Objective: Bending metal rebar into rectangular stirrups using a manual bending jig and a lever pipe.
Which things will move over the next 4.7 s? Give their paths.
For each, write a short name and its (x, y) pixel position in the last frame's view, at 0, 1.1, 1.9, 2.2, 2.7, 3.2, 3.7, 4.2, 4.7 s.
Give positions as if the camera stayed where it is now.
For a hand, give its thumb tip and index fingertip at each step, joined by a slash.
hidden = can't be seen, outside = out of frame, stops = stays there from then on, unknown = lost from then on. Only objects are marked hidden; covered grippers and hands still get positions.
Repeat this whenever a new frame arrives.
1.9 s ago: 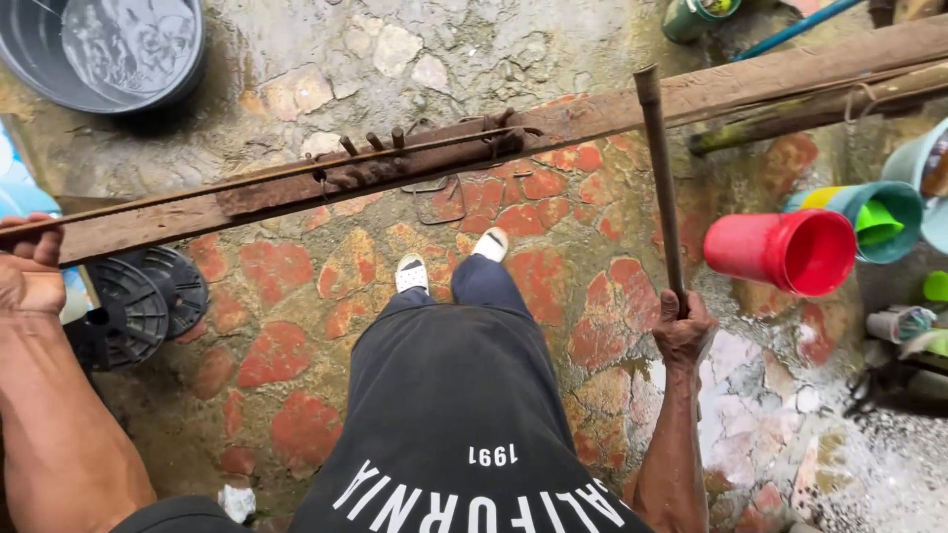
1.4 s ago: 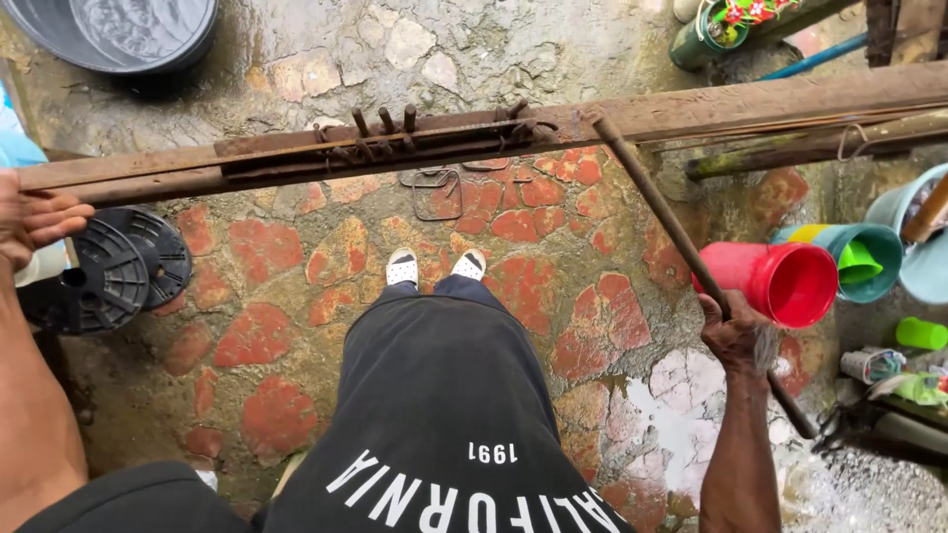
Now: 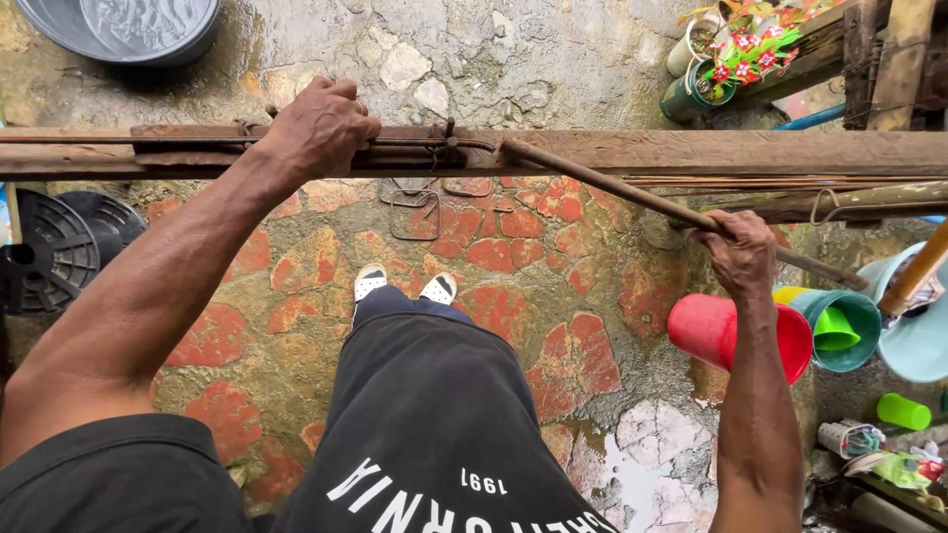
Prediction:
rusty metal lever pipe: (684, 215) (654, 207) (632, 222) (623, 239) (610, 243) (593, 251) (591, 258) (542, 322) (449, 346)
thin rebar rod with hooked end: (222, 141) (202, 142) (194, 141) (192, 134) (211, 138) (200, 137) (209, 127) (194, 132) (207, 134)
left hand: (360, 136)/(348, 144) (369, 135)/(351, 151) (368, 135)/(357, 147) (369, 136)/(359, 144) (371, 159)/(360, 147) (194, 185)/(192, 107) (192, 172)/(159, 136) (197, 176)/(167, 133) (201, 176)/(168, 136)
right hand: (698, 230)/(700, 220) (677, 227)/(678, 215) (655, 248)/(661, 236) (642, 274)/(651, 253) (710, 333)/(731, 346) (706, 334)/(718, 344) (679, 389)/(688, 379) (533, 485)/(541, 496) (375, 507)/(376, 514)

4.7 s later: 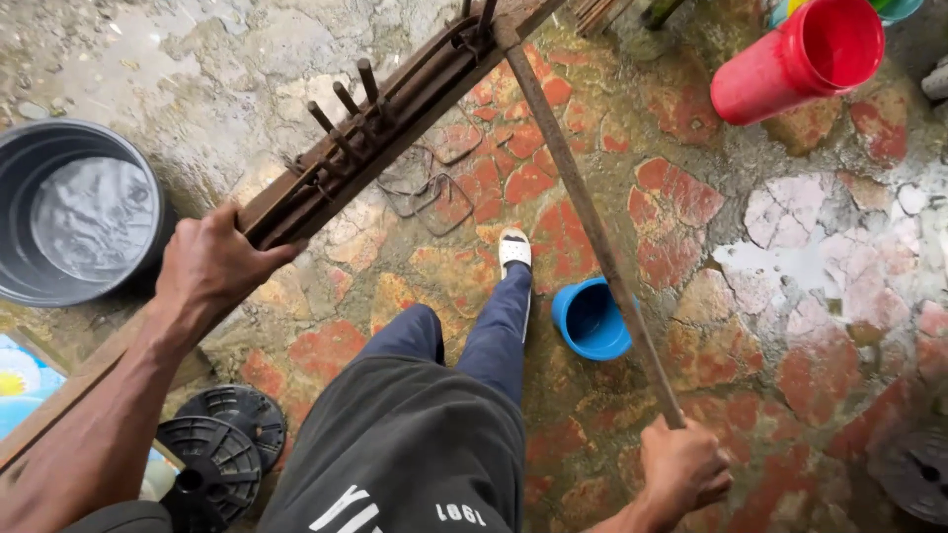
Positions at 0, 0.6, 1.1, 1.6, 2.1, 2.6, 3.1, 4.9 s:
rusty metal lever pipe: (600, 244) (648, 264) (673, 366) (608, 243) (617, 246) (620, 236) (629, 238) (549, 352)
thin rebar rod with hooked end: (274, 212) (251, 236) (262, 238) (255, 236) (239, 250) (224, 267) (225, 277) hidden
left hand: (301, 249)/(245, 243) (309, 259)/(258, 235) (294, 245)/(247, 217) (268, 236)/(251, 238) (265, 236)/(251, 239) (269, 237)/(254, 242) (272, 237)/(261, 242) unknown
right hand: (669, 418)/(672, 425) (718, 400)/(724, 414) (647, 384)/(637, 414) (628, 295)/(634, 334) (634, 288)/(642, 343) (632, 270)/(647, 332) (637, 282)/(659, 315) (532, 373)/(545, 374)

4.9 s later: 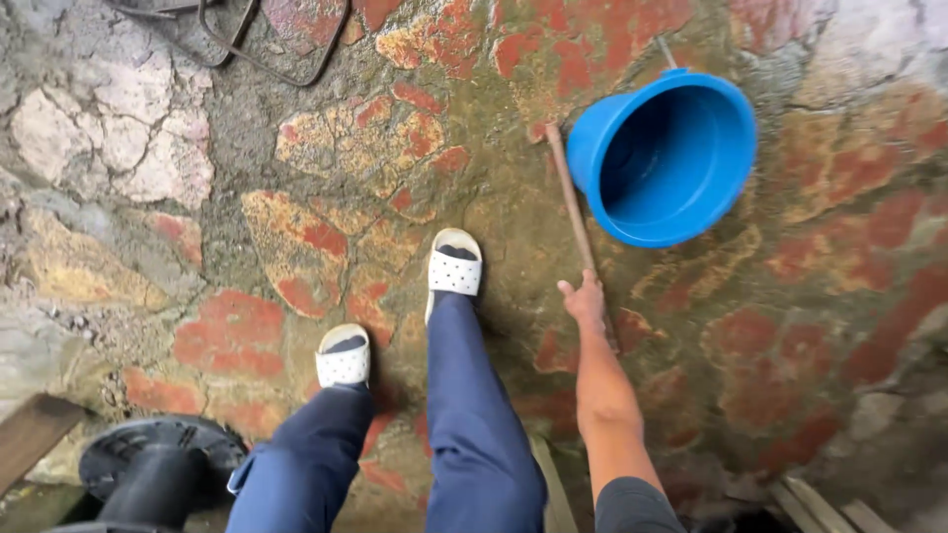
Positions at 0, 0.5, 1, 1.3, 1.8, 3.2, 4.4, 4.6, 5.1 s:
rusty metal lever pipe: (581, 237) (596, 246) (598, 388) hidden hidden hidden hidden hidden hidden
right hand: (560, 280)/(581, 271) (590, 278)/(603, 278) outside/(656, 468) unknown

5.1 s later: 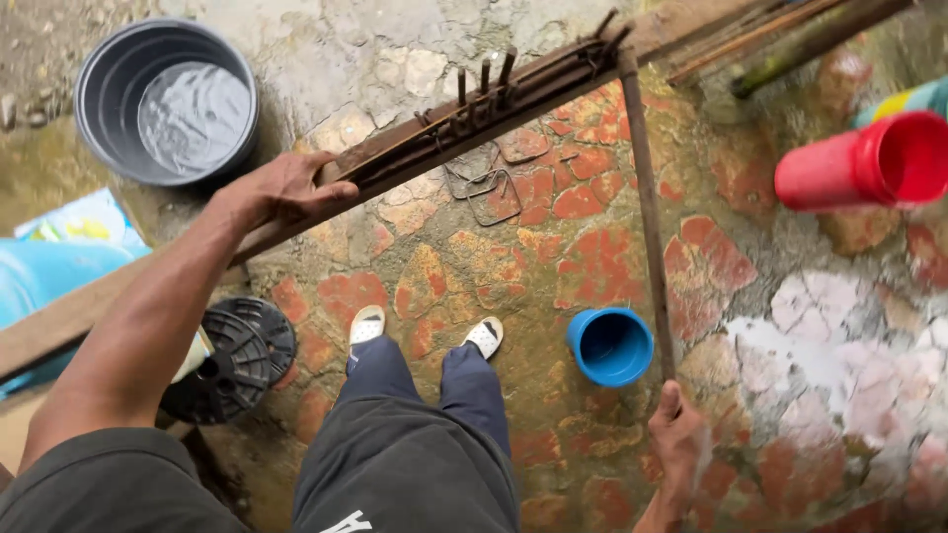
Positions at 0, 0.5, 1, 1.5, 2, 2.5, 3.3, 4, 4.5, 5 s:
rusty metal lever pipe: (653, 252) (633, 259) (578, 251) (662, 311) (726, 398) (753, 259) (809, 116) (822, 126) (820, 128) (895, 32)
thin rebar rod with hooked end: (338, 178) (328, 178) (322, 168) (352, 186) (352, 177) (413, 22) (600, 16) (578, 44) (567, 100) (561, 136)
left hand: (354, 186)/(327, 172) (354, 183)/(322, 194) (353, 179)/(317, 189) (373, 190)/(339, 192) (364, 182)/(347, 163) (305, 80)/(317, 77) outside/(475, 5) (578, 48)/(610, 40) unknown
right hand: (668, 384)/(661, 417) (620, 392)/(616, 427) (537, 388)/(529, 416) (640, 440)/(649, 477) (703, 392)/(684, 419) (731, 265)/(731, 297) (831, 130)/(843, 140) (826, 108)/(837, 127) (816, 104)/(860, 130) (878, 4)/(935, 27)

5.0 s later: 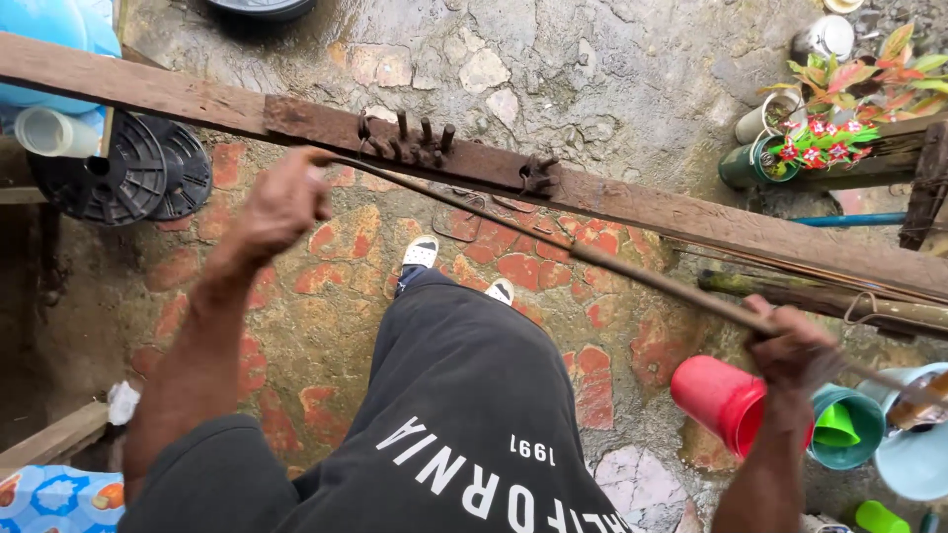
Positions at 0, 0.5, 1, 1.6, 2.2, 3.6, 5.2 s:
rusty metal lever pipe: (748, 321) (821, 231) (763, 225) (721, 205) (721, 205) (718, 225) (735, 221)
thin rebar rod with hooked end: (452, 201) (545, 162) (520, 159) (496, 153) (498, 154) (493, 157) (492, 141)
left hand: (294, 163)/(302, 168) (427, 173)/(435, 180) (432, 171)/(435, 185) (438, 171)/(440, 184) (432, 166)/(440, 184) (426, 155)/(434, 188) (426, 147)/(435, 168)
right hand: (755, 293)/(774, 339) (845, 208)/(862, 247) (762, 240)/(803, 218) (807, 354)/(807, 320) (687, 436)/(717, 458) (802, 254)/(826, 243) (825, 257)/(837, 269)

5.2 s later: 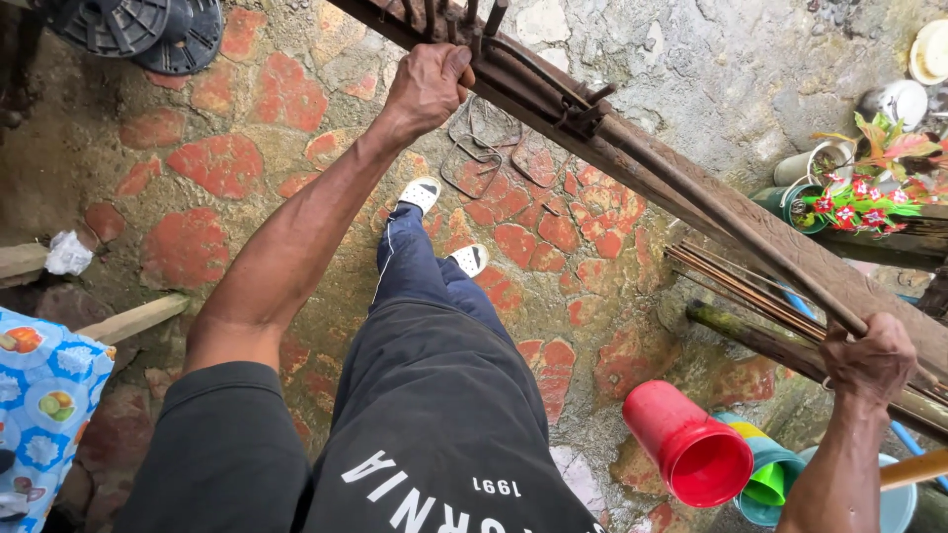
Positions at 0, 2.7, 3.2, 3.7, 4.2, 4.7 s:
rusty metal lever pipe: (763, 252) hidden (661, 339) (524, 370) (541, 338) (536, 310)
thin rebar rod with hooked end: (541, 77) (562, 55) (575, 46) (579, 63) (583, 82) (571, 73)
left hand: (467, 49)/(469, 81) (448, 61)/(490, 15) (480, 64)/(553, 28) (521, 94)/(573, 87) (477, 80)/(509, 29) (469, 76)/(488, 12)

